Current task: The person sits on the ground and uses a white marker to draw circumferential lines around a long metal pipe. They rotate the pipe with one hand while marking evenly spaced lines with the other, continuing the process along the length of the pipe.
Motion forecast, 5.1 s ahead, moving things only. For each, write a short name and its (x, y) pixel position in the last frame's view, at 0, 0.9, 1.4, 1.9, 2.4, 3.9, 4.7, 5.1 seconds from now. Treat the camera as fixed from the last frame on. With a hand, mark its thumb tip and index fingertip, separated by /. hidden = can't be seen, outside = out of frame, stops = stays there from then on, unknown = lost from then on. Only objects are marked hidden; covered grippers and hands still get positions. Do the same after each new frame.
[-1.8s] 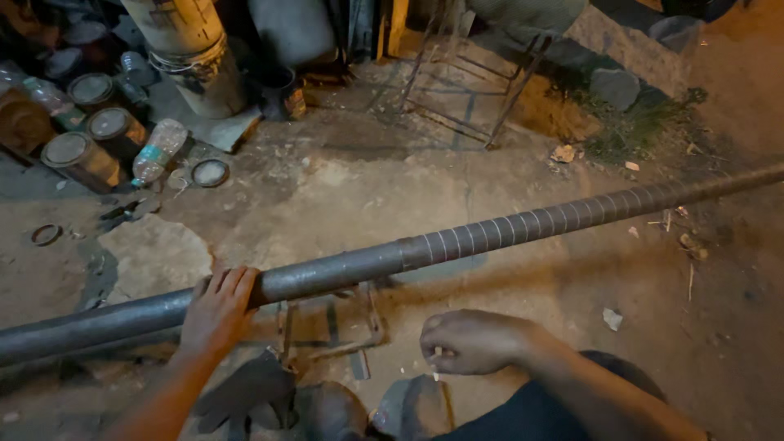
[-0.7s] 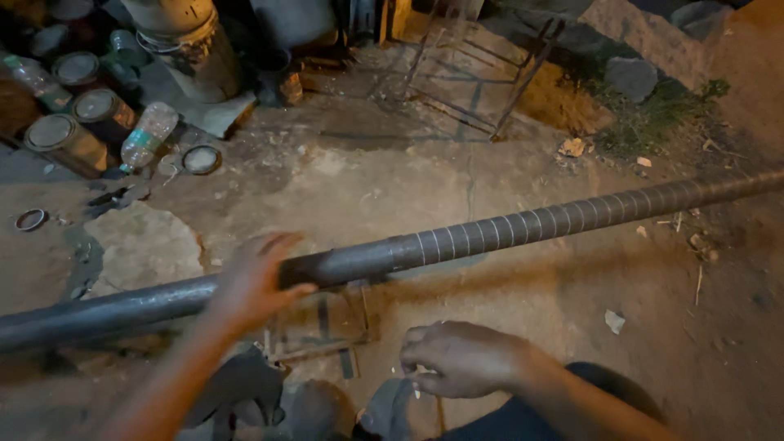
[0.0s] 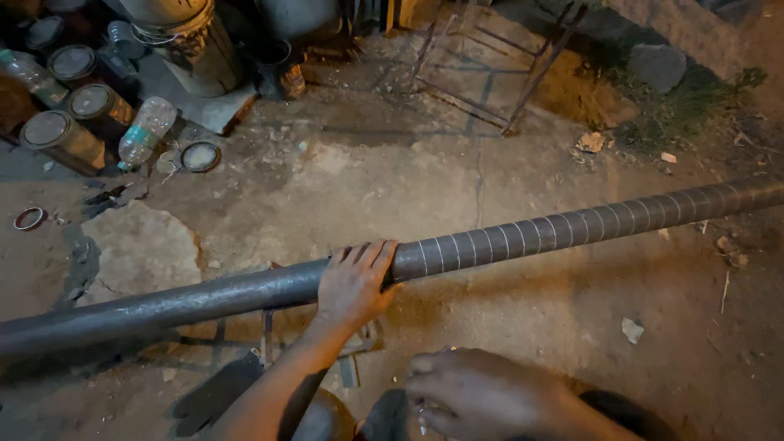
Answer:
small white chalk marker: (423, 428) (424, 422) (425, 425) (423, 424) hidden (418, 411) (436, 290) (416, 251)
left hand: (400, 288)/(392, 240) (401, 287)/(392, 240) (402, 286)/(392, 240) (392, 286)/(392, 241) (376, 296)/(370, 251) (399, 287)/(392, 239) (245, 318)/(233, 282) (249, 297)/(250, 273)
right hand: (423, 419)/(423, 407) (425, 420)/(429, 407) (428, 418)/(430, 408) (424, 418)/(426, 409) (429, 430)/(419, 417) (424, 408)/(423, 394) (440, 289)/(442, 281) (420, 252)/(419, 240)

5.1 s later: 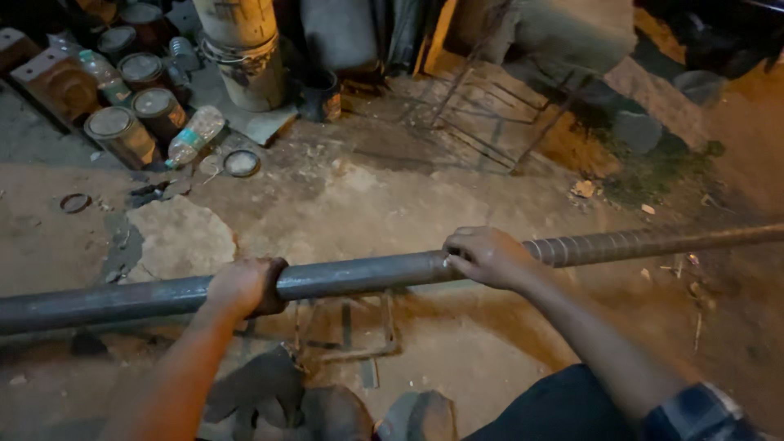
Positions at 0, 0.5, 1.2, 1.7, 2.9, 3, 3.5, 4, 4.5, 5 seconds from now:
left hand: (281, 293)/(282, 272) (277, 293)/(275, 277) (276, 283)/(276, 273) (278, 281)/(278, 271) (281, 291)/(285, 264) (282, 283)/(284, 262) (280, 305)/(284, 279) (286, 316)/(289, 277) (286, 295)/(284, 262) (283, 267)/(284, 258)
right hand: (450, 262)/(448, 252) (437, 258)/(437, 252) (439, 255)/(437, 250) (434, 256)/(432, 253) (428, 251)/(427, 248) (427, 251)/(427, 249) (428, 251)/(426, 247) (419, 254)/(416, 249) (414, 260)/(412, 251) (423, 254)/(421, 251)

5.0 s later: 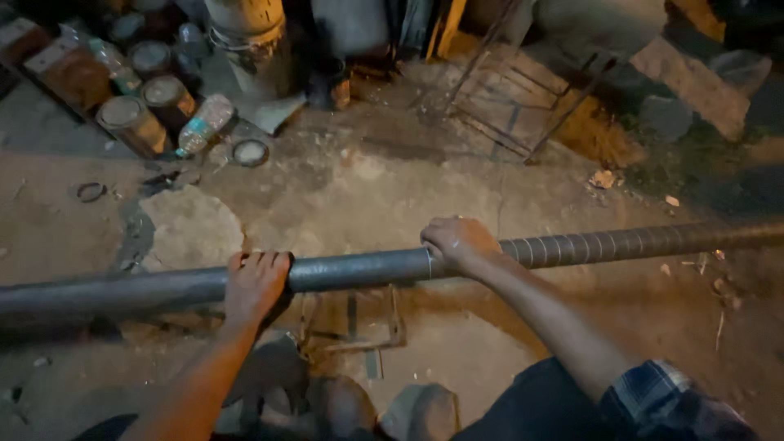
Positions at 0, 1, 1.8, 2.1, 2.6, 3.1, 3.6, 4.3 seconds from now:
left hand: (289, 258)/(289, 249) (280, 285)/(285, 272) (282, 260)/(286, 254) (294, 308)/(292, 270) (290, 291)/(293, 270) (289, 304)/(305, 288) (291, 300)/(305, 278) (397, 307)/(397, 269)
right hand: (429, 247)/(428, 244) (429, 247)/(428, 244) (424, 246)/(424, 241) (426, 249)/(424, 243) (431, 249)/(431, 245) (437, 263)/(434, 255) (463, 244)/(461, 238) (464, 268)/(460, 255)

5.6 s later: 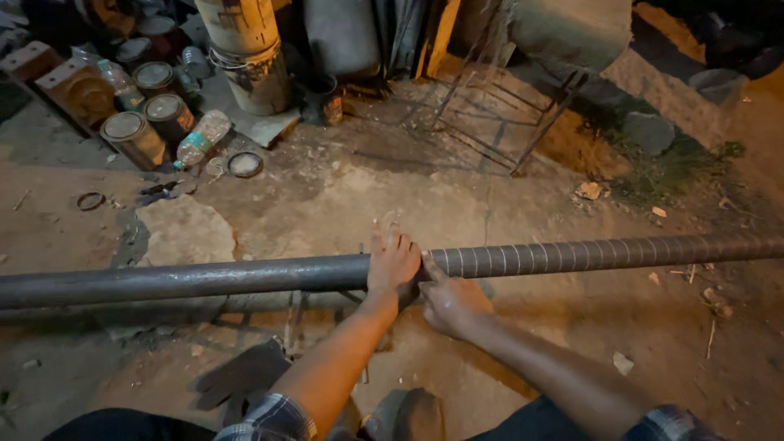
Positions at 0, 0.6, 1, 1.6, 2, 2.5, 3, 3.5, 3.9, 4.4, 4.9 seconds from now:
left hand: (419, 246)/(412, 241) (408, 283)/(407, 259) (410, 272)/(408, 251) (420, 281)/(416, 258) (419, 286)/(415, 263) (419, 275)/(414, 244) (414, 277)/(405, 256) (402, 290)/(396, 270) (392, 291)/(385, 275) (377, 296)/(386, 248) (390, 298)/(390, 246)
right hand: (430, 305)/(425, 293) (428, 302)/(424, 279) (425, 304)/(422, 280) (416, 301)/(435, 256) (423, 299)/(442, 255) (418, 298)/(437, 257) (412, 305)/(431, 259) (413, 297)/(418, 259) (410, 300)/(403, 301) (409, 308)/(403, 308) (409, 310)/(399, 293)

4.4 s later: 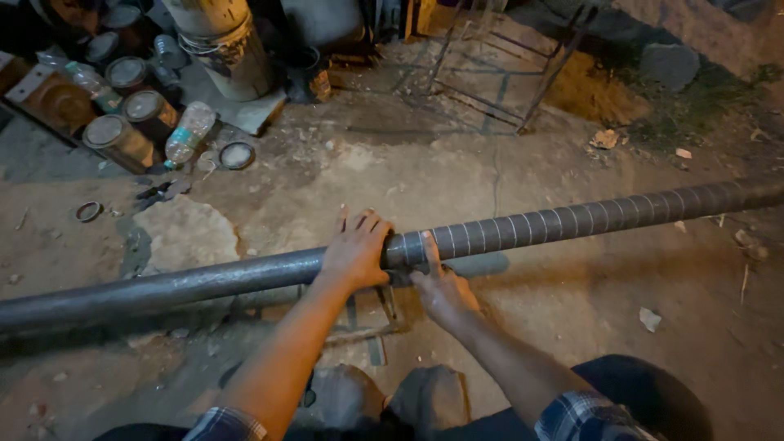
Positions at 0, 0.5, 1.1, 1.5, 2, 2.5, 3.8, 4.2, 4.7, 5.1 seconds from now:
long metal pipe with white lines: (419, 247) (420, 248) (420, 247) (422, 247) (421, 247) (420, 247) (422, 246) (433, 242) (449, 240) (411, 248)
small white chalk marker: hidden hidden hidden hidden hidden hidden hidden hidden (421, 308) (434, 396)
left hand: (386, 278)/(390, 229) (399, 280)/(394, 225) (403, 277)/(394, 232) (394, 274)/(394, 232) (400, 273)/(394, 230) (402, 275)/(393, 235) (395, 276)/(396, 232) (416, 267)/(410, 222) (418, 273)/(408, 233) (407, 277)/(401, 233)
right hand: (421, 286)/(415, 286) (422, 288)/(409, 272) (418, 283)/(415, 253) (421, 286)/(410, 279) (419, 281)/(429, 238) (418, 279)/(429, 241) (419, 282)/(410, 272) (433, 278)/(428, 262) (428, 310)/(427, 293) (428, 385)/(431, 376)

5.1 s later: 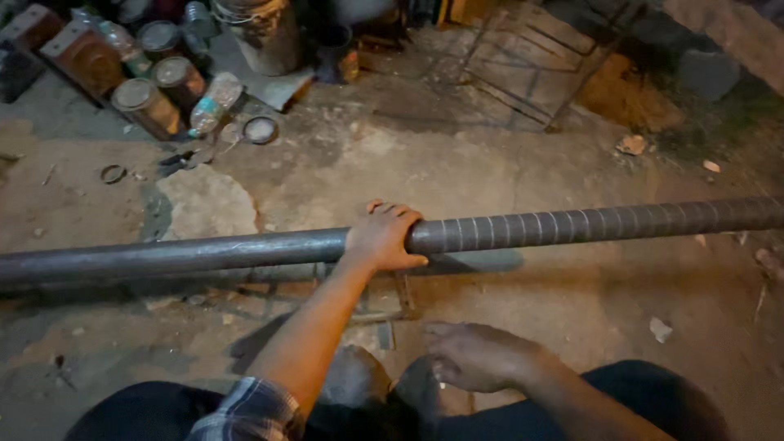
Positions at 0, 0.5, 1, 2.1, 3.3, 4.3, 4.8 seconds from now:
right hand: (437, 373)/(440, 364) (435, 367)/(440, 364) (434, 376)/(428, 367) (435, 391)/(436, 380) (435, 392)/(434, 383) stops

